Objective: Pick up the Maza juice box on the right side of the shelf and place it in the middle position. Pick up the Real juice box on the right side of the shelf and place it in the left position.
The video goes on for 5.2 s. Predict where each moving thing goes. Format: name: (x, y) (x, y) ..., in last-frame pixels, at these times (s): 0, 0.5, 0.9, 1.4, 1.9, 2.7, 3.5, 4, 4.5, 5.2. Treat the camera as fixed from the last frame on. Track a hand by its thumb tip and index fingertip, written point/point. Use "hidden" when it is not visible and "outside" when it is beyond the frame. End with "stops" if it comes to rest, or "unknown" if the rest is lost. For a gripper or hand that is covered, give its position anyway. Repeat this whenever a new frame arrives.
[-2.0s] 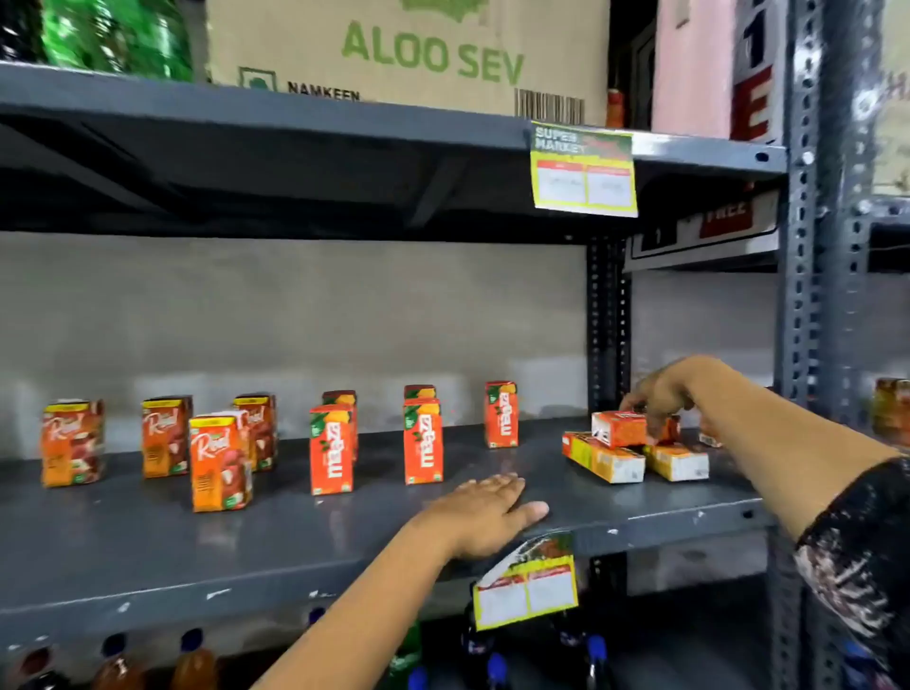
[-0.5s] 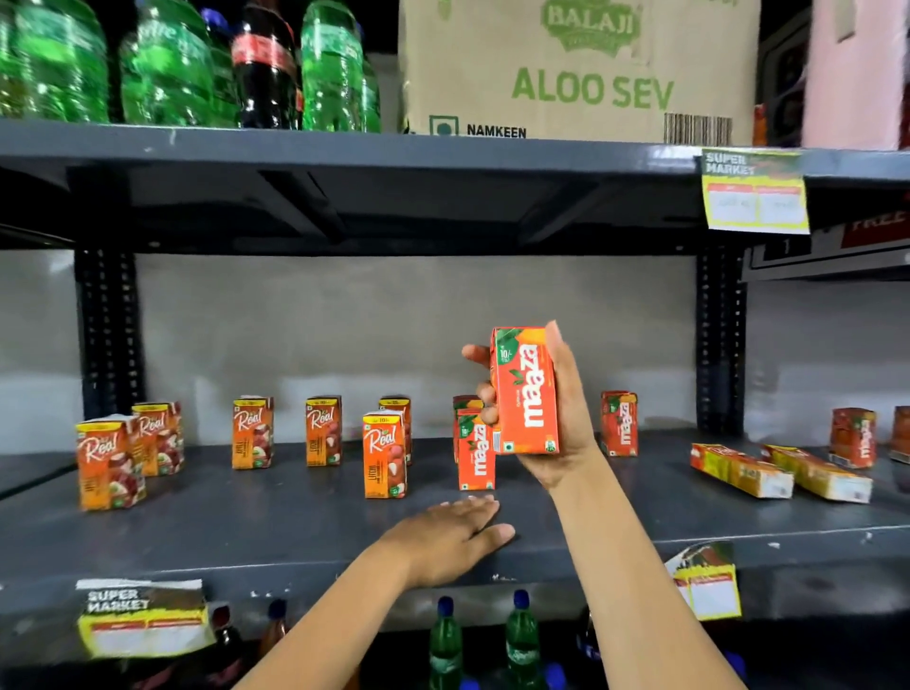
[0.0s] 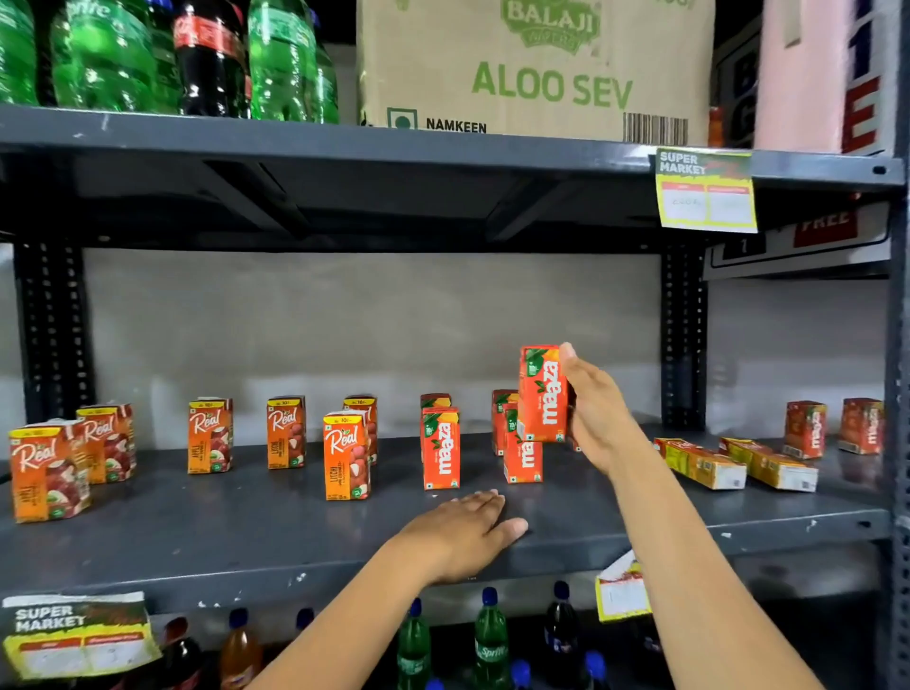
red Maaza juice box: (542, 393) (605, 429) stops
orange Real apple juice box: (701, 464) (701, 464) (701, 464) (701, 464) (685, 445) (640, 394) (582, 418) (291, 415) (172, 459) (175, 463)
left hand: (522, 521)/(503, 488) (574, 517)/(551, 484) (575, 518)/(551, 485) (574, 518)/(552, 486) (575, 519)/(552, 485) (572, 518)/(547, 487) (560, 536)/(538, 493) (283, 570)/(282, 509) (183, 589)/(164, 531) (298, 540)/(280, 480)
right hand: (559, 347)/(536, 366) (616, 386)/(601, 405) (621, 397)/(610, 407) (701, 451)/(713, 451) (679, 476)/(703, 459) (672, 380)/(625, 390) (606, 406)/(568, 410) (290, 407)/(292, 404) (169, 453)/(178, 444) (242, 406)/(242, 384)

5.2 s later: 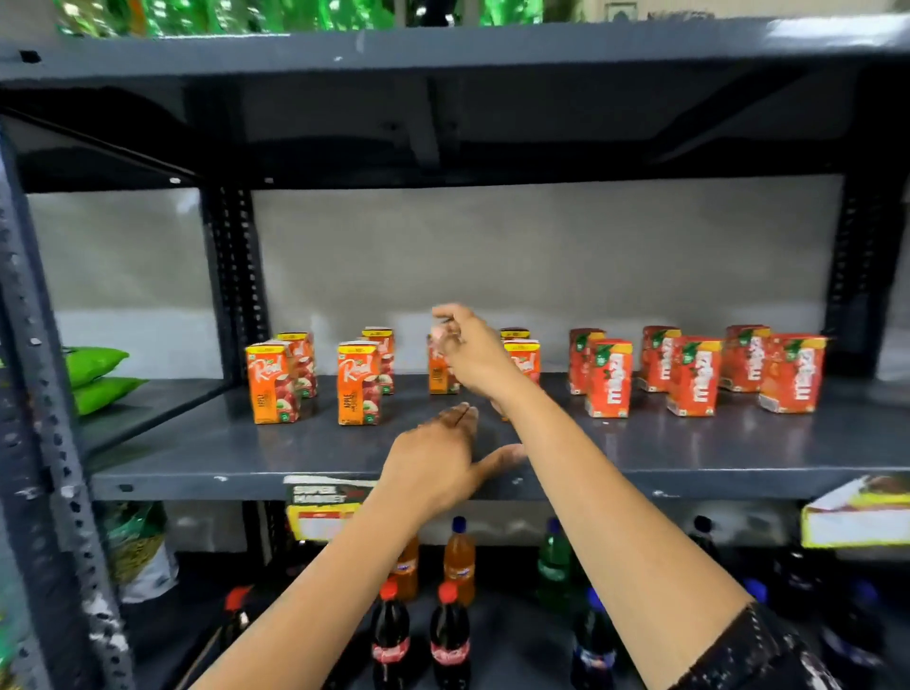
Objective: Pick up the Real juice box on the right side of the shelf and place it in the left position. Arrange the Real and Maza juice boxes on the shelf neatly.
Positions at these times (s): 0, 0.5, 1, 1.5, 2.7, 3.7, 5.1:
orange Real litchi juice box: outside outside outside outside outside (439, 369) (444, 380)
left hand: (520, 448)/(477, 398) (835, 463)/(744, 433) (867, 462)/(769, 415) (867, 463)/(767, 417) (857, 470)/(771, 418) (467, 466)/(450, 431) (308, 409)/(244, 400)
right hand: (443, 330)/(434, 310) (823, 317)/(805, 312) outside outside outside (448, 372)/(443, 369) (336, 413)/(383, 401)

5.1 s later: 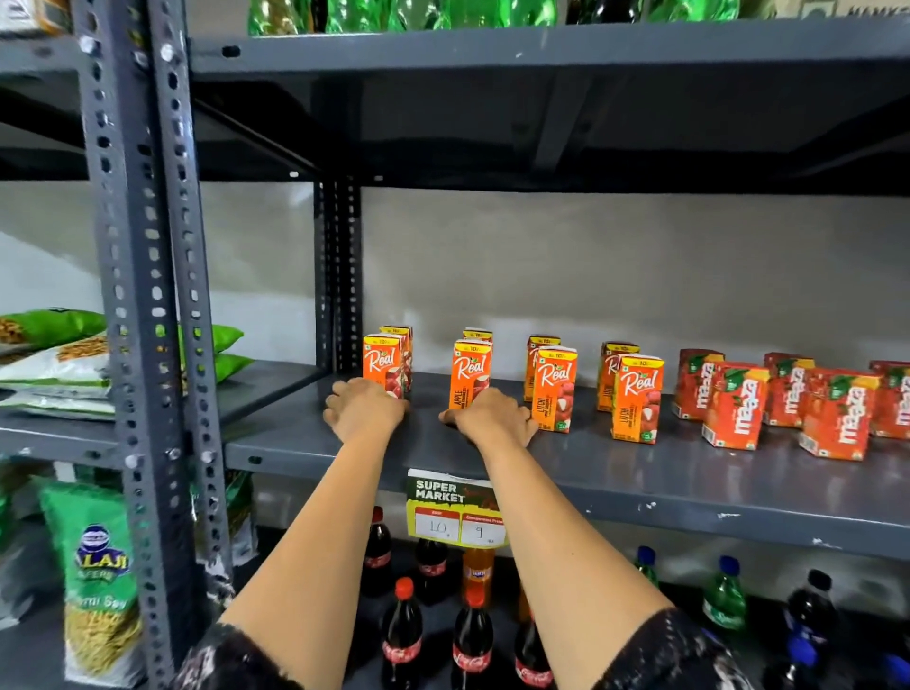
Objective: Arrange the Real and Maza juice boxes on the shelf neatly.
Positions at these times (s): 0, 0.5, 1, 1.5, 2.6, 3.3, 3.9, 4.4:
left hand: (410, 403)/(349, 388) (407, 406)/(354, 394) (473, 402)/(419, 386) (576, 423)/(512, 400) (770, 458)/(696, 434) (758, 444)/(695, 422) outside/(866, 461) outside/(870, 461)
right hand: (440, 411)/(482, 403) (444, 412)/(485, 406) (536, 432)/(567, 439) (607, 431)/(654, 420) (812, 448)/(904, 441) (819, 443)/(855, 442) outside outside

